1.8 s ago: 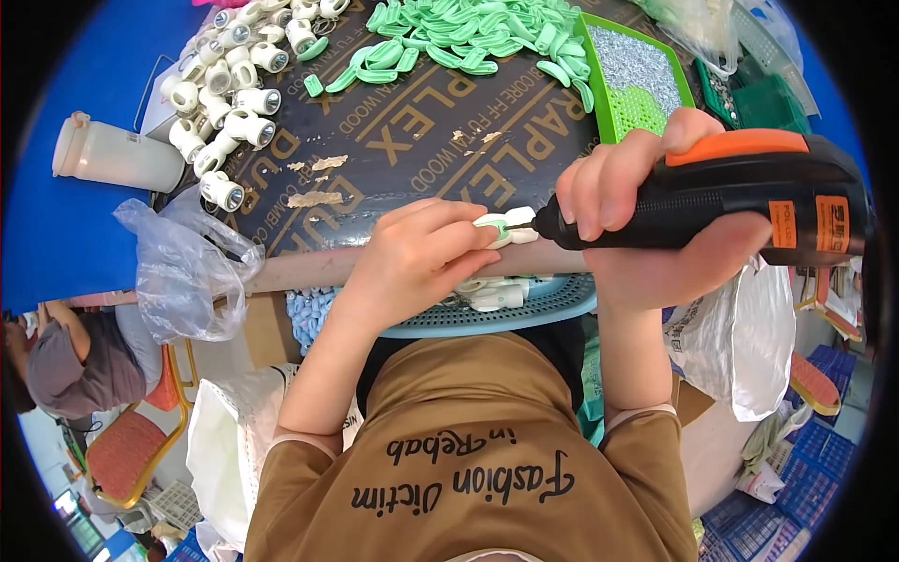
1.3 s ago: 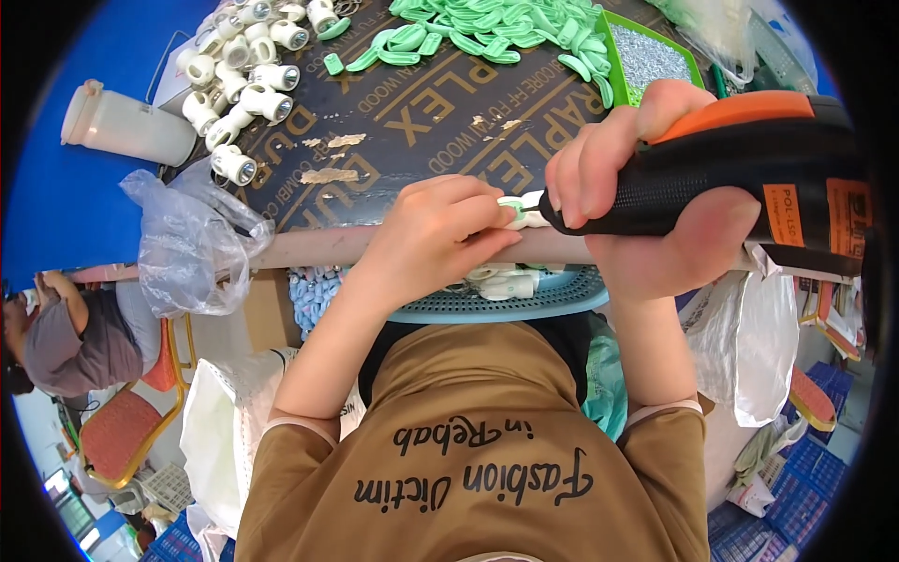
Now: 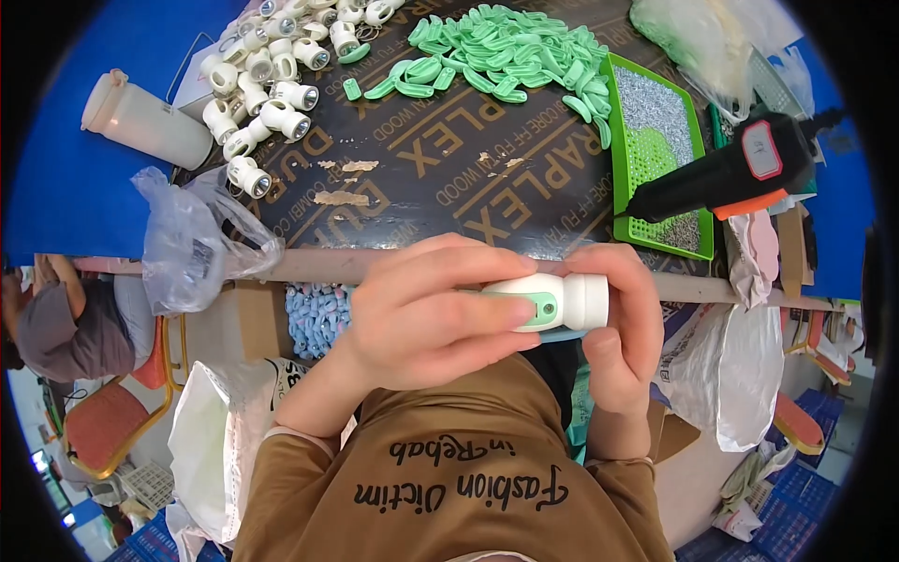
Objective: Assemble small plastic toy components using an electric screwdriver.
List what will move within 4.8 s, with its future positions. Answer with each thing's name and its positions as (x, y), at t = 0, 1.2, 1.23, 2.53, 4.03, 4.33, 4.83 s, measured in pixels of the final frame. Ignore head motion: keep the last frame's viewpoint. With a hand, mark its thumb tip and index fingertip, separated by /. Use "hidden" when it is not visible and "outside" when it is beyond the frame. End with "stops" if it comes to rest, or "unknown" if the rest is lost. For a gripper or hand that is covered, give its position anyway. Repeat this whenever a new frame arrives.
white toy flashlight with green insert: (548, 302) (539, 297) (539, 298) (538, 309) (529, 304) hidden hidden
left hand: (527, 341)/(524, 312) (520, 291)/(559, 292) (522, 295)/(560, 293) (532, 343)/(547, 279) (522, 338)/(530, 309) (403, 230)/(402, 214) (255, 161)/(234, 144)
right hand: (592, 334)/(574, 258) (596, 279)/(539, 257) (593, 284)/(540, 259) (538, 332)/(552, 251) (581, 274)/(577, 266) (539, 265)/(541, 261) (557, 265)/(553, 262)

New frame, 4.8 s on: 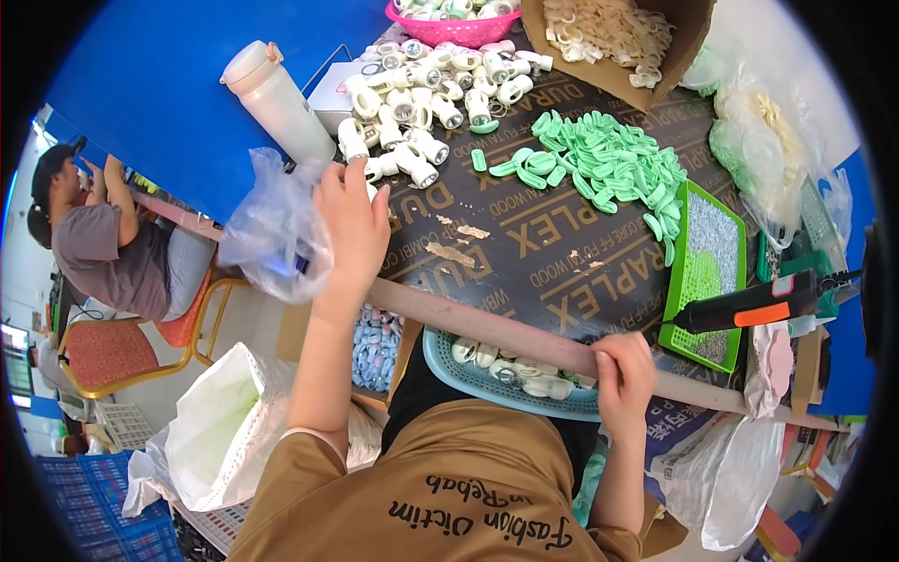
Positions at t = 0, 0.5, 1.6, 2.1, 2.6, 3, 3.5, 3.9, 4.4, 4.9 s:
black and orange electric screwdriver: (749, 305) (746, 286) (777, 277) (776, 277) (789, 275) (791, 265) (781, 281) (773, 265) (759, 258) (758, 279)
white toy flashlight: (368, 192) (425, 226) (582, 310) (585, 314) (589, 313) (586, 313) stops
left hand: (381, 191)/(366, 168) (431, 232)/(424, 197) (601, 318)/(610, 295) (602, 330)/(614, 298) (606, 333)/(616, 299) (602, 330)/(616, 300) (603, 330)/(617, 300) (601, 334)/(614, 304) (597, 335)/(609, 309) (594, 339)/(605, 309)
right hand: (608, 354)/(606, 351) (727, 318)/(754, 265) (779, 264)/(767, 246) (779, 264)/(766, 245) (845, 343)/(785, 206) (845, 331)/(778, 201) (838, 365)/(776, 214) (824, 336)/(734, 205) (768, 285)/(702, 205) (796, 339)/(681, 246)

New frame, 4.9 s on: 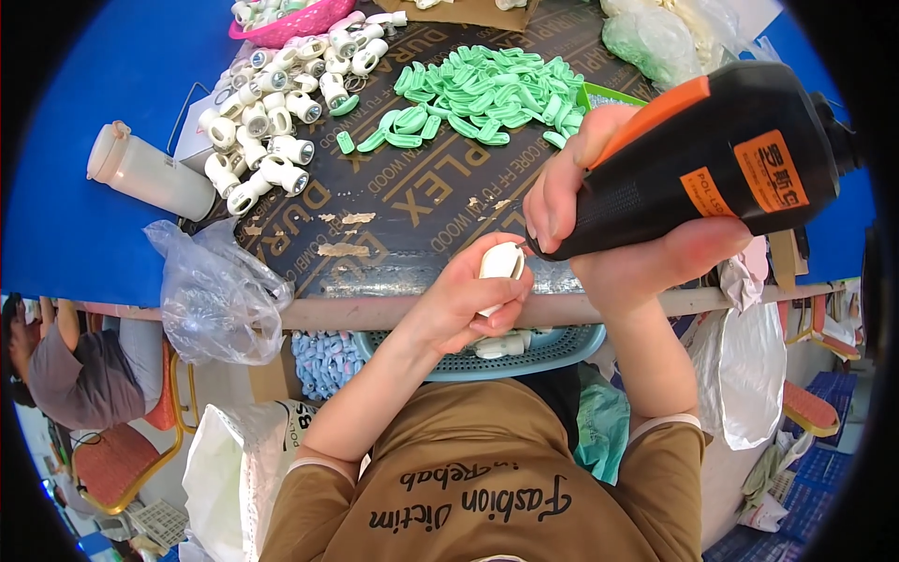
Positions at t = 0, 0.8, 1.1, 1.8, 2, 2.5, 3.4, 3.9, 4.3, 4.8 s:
black and orange electric screwdriver: (688, 166) (769, 221) (757, 175) (725, 159) (723, 160) (756, 171) (737, 249) (740, 252) (749, 276) (780, 268)
white toy flashlight: (499, 273) (503, 217) stops
white toy flashlight: (285, 174) (271, 165) (267, 163) (356, 201) (414, 222) (488, 275) (502, 298) (509, 295) (512, 291) (470, 224)
left hand: (521, 289)/(526, 251) (370, 152)/(343, 147) (296, 164)/(274, 162) (367, 211)/(347, 200) (424, 215)/(421, 197) (520, 277)/(516, 246) (541, 307)/(531, 275) (551, 308)/(536, 280) (550, 305)/(535, 280) (493, 243)/(470, 209)
right hand: (777, 243)/(570, 156) (800, 215)/(767, 165) (782, 170)/(744, 135) (719, 134)/(702, 130) (720, 136)/(706, 133) (816, 174)/(757, 126) unknown

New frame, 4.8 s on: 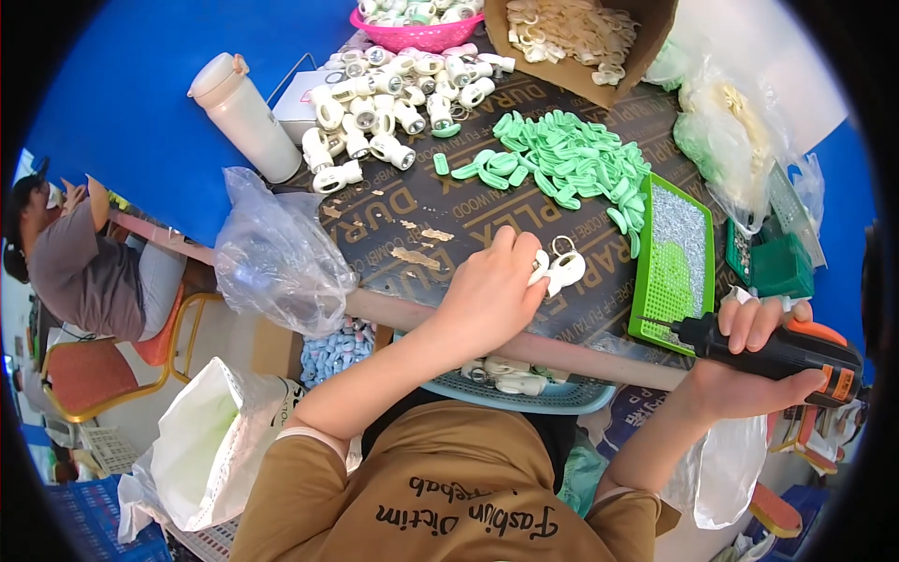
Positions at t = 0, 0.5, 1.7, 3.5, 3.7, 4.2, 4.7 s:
black and orange electric screwdriver: (770, 351) (768, 296) (739, 257) (755, 313) (759, 310) (740, 347) (767, 319)
white toy flashlight: (538, 268) (508, 284) stops
white toy flashlight: (392, 152) hidden (565, 338) (572, 339) (573, 339) (580, 331) (570, 304)
left hand: (549, 289)/(538, 256) (403, 150)/(383, 143) (569, 342)/(587, 310) (591, 365)/(597, 328) (593, 360)/(596, 327) (592, 351)/(598, 319) (535, 258)/(522, 250)
right hand: (821, 388)/(798, 297) (798, 299)/(769, 259) (749, 244)/(730, 229) (837, 420)/(758, 259) (819, 394)/(744, 262) (772, 410)/(739, 284) (790, 339)/(774, 276)

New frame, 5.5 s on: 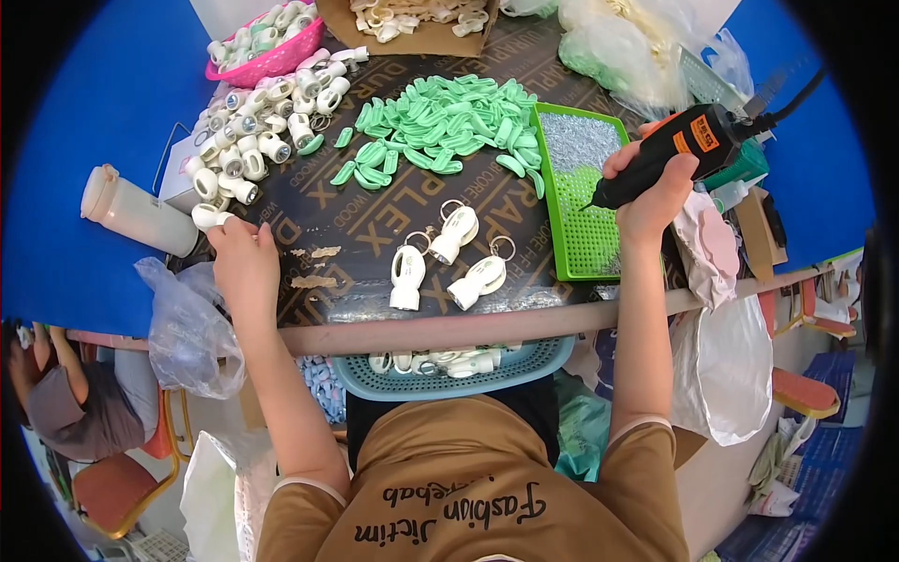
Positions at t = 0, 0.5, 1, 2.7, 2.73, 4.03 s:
black and orange electric screwdriver: (669, 155) (665, 155) (677, 155) (631, 217) (629, 219) (721, 213)
white toy flashlight: (212, 218) (476, 303) (488, 288) (489, 300) (488, 300) (479, 286)
left hand: (267, 227)/(246, 235) (445, 309)/(481, 267) (506, 294)/(503, 263) (514, 322)/(516, 282) (514, 322)/(516, 282) (253, 220)/(228, 207)
right hand: (695, 158)/(648, 128) (695, 154)/(644, 128) (726, 162)/(666, 118) (726, 284)/(570, 171) (724, 284)/(569, 172) (771, 239)/(722, 162)

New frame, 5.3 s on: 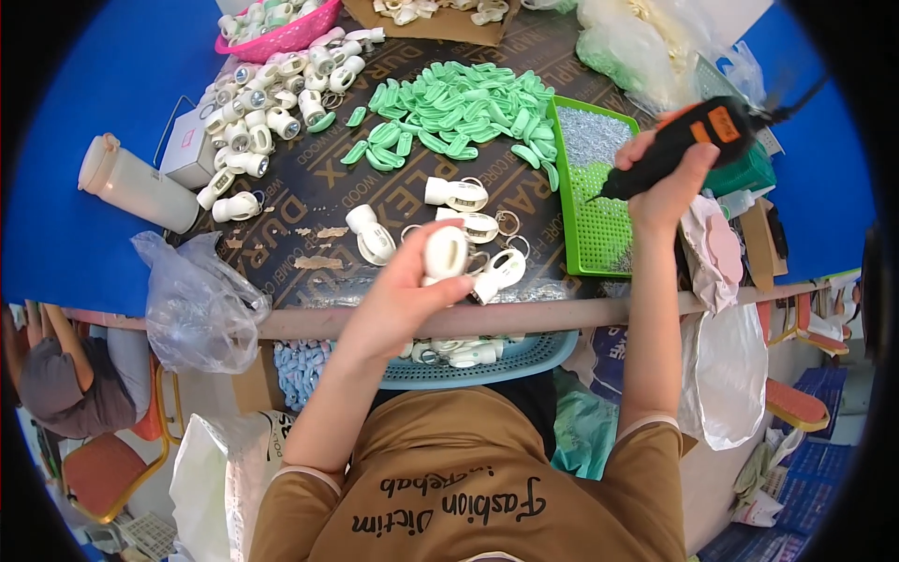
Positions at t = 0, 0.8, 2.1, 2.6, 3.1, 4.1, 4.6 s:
black and orange electric screwdriver: (680, 149) (612, 131) (578, 147) (575, 151) (690, 214) (683, 163) (680, 168)
white toy flashlight: (444, 257) (437, 271) (435, 277) (438, 283) (462, 263) (476, 242) (476, 242)
white toy flashlight: (236, 207) (236, 207) (236, 207) (236, 207) (236, 207) (287, 192) (443, 256)
left hand: (467, 275)/(460, 223) (487, 278)/(488, 240) (483, 278)/(487, 252) (481, 284)/(483, 258) (502, 279)/(495, 228) (290, 216)/(279, 186) (456, 258)/(456, 242)
right hand: (718, 151)/(663, 119) (746, 193)/(543, 76) (675, 207)/(491, 122) (664, 199)/(497, 128) (788, 267)/(653, 121) (723, 173)/(662, 134) (721, 178)/(661, 135)

